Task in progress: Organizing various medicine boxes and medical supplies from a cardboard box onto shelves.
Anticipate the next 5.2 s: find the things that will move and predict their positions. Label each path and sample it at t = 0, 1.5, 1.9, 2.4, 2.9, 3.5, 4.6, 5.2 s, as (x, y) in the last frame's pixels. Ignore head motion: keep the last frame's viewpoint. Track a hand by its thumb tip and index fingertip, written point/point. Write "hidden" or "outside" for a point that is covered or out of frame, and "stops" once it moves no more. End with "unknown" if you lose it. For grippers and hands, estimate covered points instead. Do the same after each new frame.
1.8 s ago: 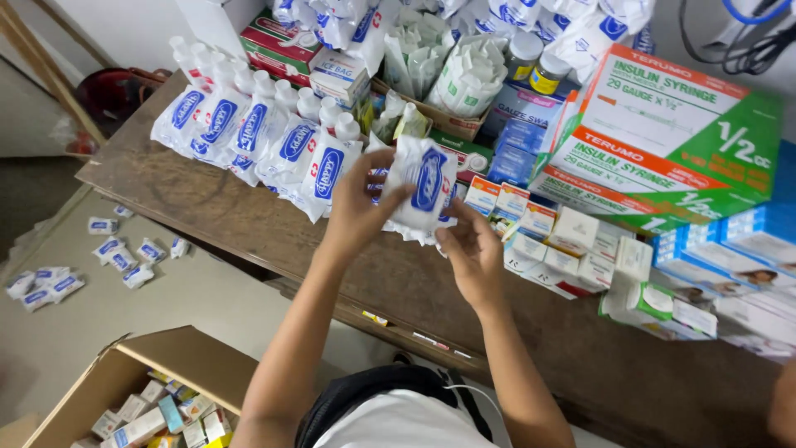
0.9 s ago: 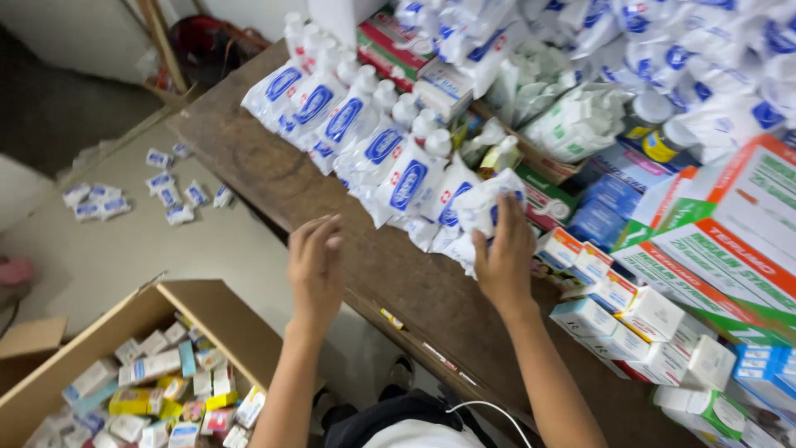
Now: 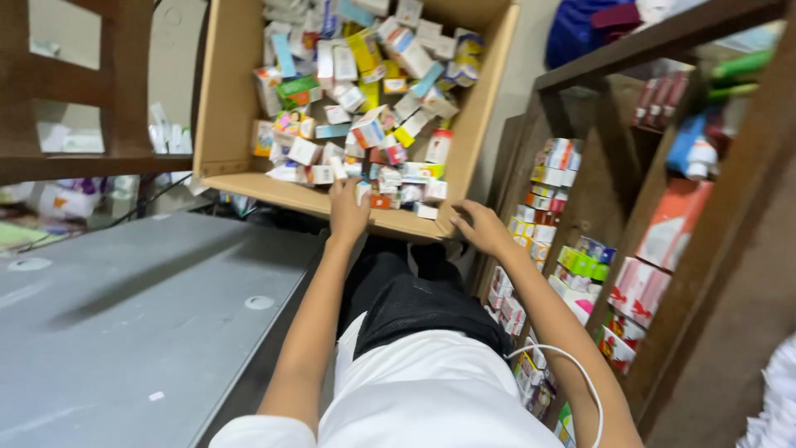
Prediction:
white and blue Happy cotton packet: hidden (350, 144) (567, 252) (605, 331) (641, 372) (712, 422) outside outside
left hand: (367, 193)/(358, 178) (337, 168)/(332, 156) (522, 266)/(524, 248) (584, 290)/(594, 261) (645, 418)/(651, 351) (703, 445)/(707, 392) outside outside
right hand: (454, 219)/(457, 206) (489, 203)/(491, 184) (572, 271)/(589, 210) (616, 367)/(634, 325) (623, 392)/(662, 371) outside/(766, 437) outside outside

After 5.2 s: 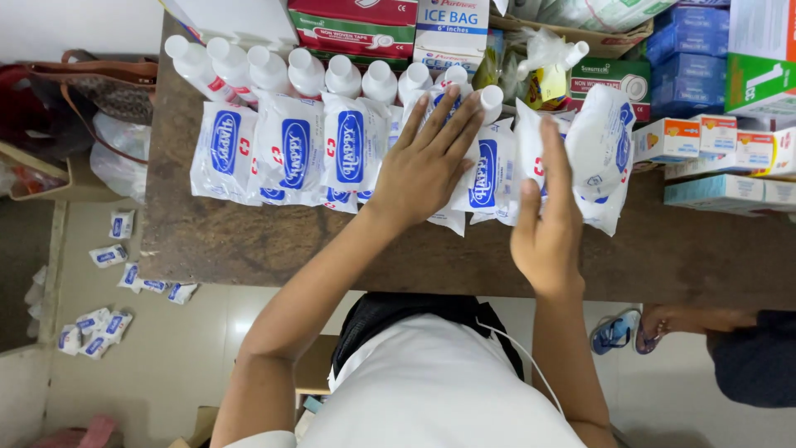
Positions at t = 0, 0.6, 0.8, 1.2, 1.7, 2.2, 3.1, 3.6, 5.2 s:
white and blue Happy cotton packet: hidden hidden hidden hidden hidden hidden outside outside (536, 109)
left hand: (472, 161)/(478, 106) (492, 204)/(467, 155) (472, 288)/(417, 276) (432, 407)/(391, 430) (415, 438)/(403, 438) (423, 379)/(412, 378) outside outside (572, 230)/(573, 215)
right hand: (526, 180)/(549, 128) (527, 187)/(546, 126) (530, 195)/(559, 119) (548, 398)/(520, 343) (491, 439)/(477, 429) outside/(507, 445) outside outside/(460, 422) (537, 111)/(531, 95)

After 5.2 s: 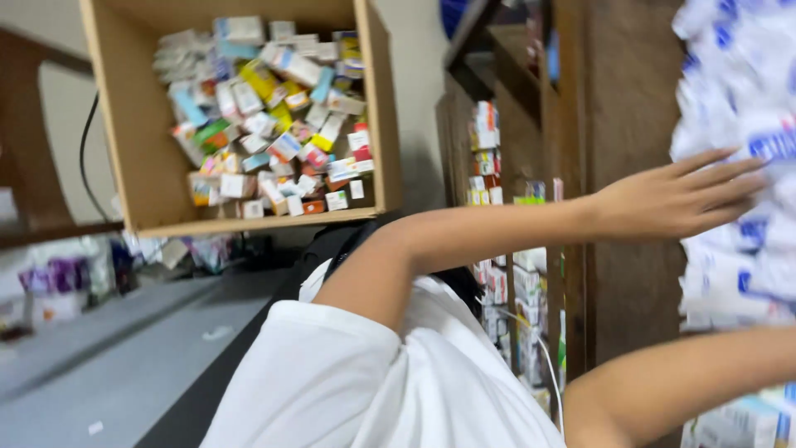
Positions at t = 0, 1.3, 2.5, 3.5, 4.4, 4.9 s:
white and blue Happy cotton packet: hidden hidden (460, 223) (589, 254) outside outside
left hand: (706, 210)/(746, 194) (209, 218)/(218, 223) (423, 236)/(425, 221) (644, 297)/(637, 276) outside (651, 76)/(680, 46)
right hand: (771, 170)/(784, 161) (409, 303)/(411, 300) (480, 228)/(480, 212) (600, 296)/(616, 281) outside outside

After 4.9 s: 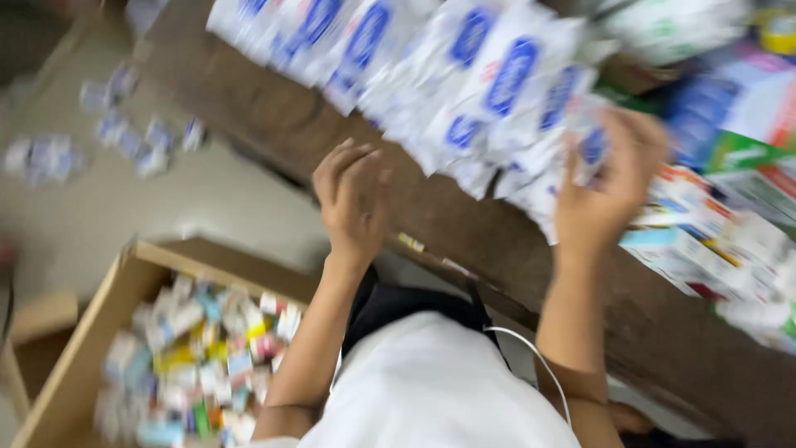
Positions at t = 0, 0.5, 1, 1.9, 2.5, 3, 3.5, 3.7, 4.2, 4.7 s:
white and blue Happy cotton packet: hidden hidden hidden hidden hidden hidden outside outside (222, 436) (421, 410)
large open cardboard box of medicines: (193, 361) (180, 407) (187, 415) (210, 401) (205, 413) stops
left hand: (383, 175)/(375, 154) (339, 334)/(337, 342) (346, 351)/(345, 361) (318, 431)/(317, 431) (279, 421)/(278, 421) (262, 413)/(250, 408) outside outside (216, 418)/(210, 392) (420, 376)/(409, 340)
right hand: (564, 134)/(595, 119) (699, 241)/(695, 247) (601, 247)/(600, 264) (416, 357)/(418, 354) (342, 428)/(342, 404) (425, 405)/(432, 389) (385, 414)/(391, 396) (343, 418)/(346, 396) (267, 430)/(256, 385) (429, 415)/(428, 342)

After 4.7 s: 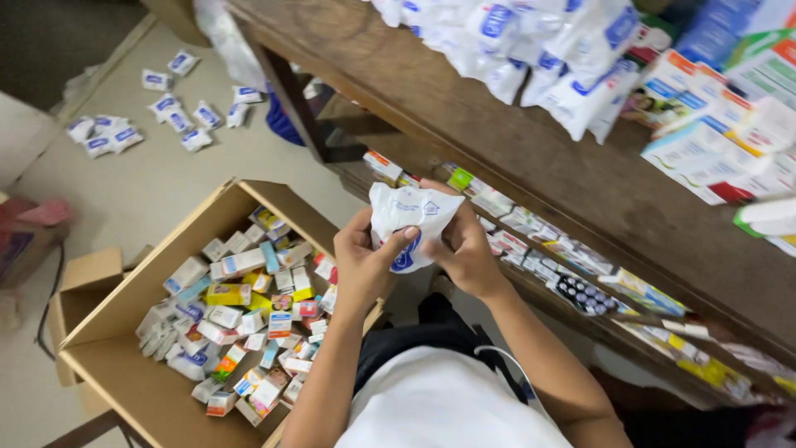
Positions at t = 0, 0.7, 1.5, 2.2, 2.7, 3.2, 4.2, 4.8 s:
white and blue Happy cotton packet: (410, 224) (703, 2) outside outside stops
white and blue Happy cotton packet: (189, 361) (189, 361) (189, 361) (189, 361) hidden hidden (203, 325) (202, 358)
left hand: (414, 230)/(404, 208) (670, 2)/outside (617, 17)/outside outside outside (444, 64)/(401, 56) (206, 334)/(203, 340) (200, 384)/(204, 384)
right hand: (419, 245)/(420, 192) (685, 14)/(676, 14) (564, 104)/(567, 91) (569, 86)/(581, 68) (558, 91)/(556, 62) (490, 129)/(487, 98) (337, 343)/(339, 333) (307, 329)/(309, 323)

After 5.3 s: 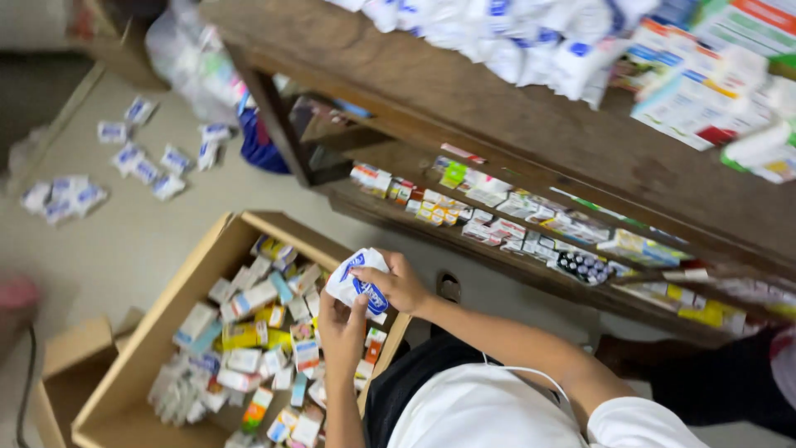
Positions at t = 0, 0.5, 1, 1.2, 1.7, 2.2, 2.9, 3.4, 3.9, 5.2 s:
white and blue Happy cotton packet: (361, 283) (690, 145) outside outside outside outside outside outside hidden hidden
white and blue Happy cotton packet: (582, 65) (582, 65) (616, 50) (611, 50) (597, 62) outside outside outside hidden hidden
left hand: (359, 293)/(346, 276) (528, 167)/(524, 171) (624, 83)/(582, 46) (603, 83)/(588, 53) (601, 88)/(576, 58) outside (589, 82)/(637, 1) (586, 87)/(622, 16) (375, 333)/(338, 323) (240, 396)/(241, 401)
right hand: (359, 273)/(354, 272) (531, 210)/(534, 178) (752, 28)/(738, 20) outside outside outside outside outside (370, 289)/(363, 278) (372, 362)/(372, 356)

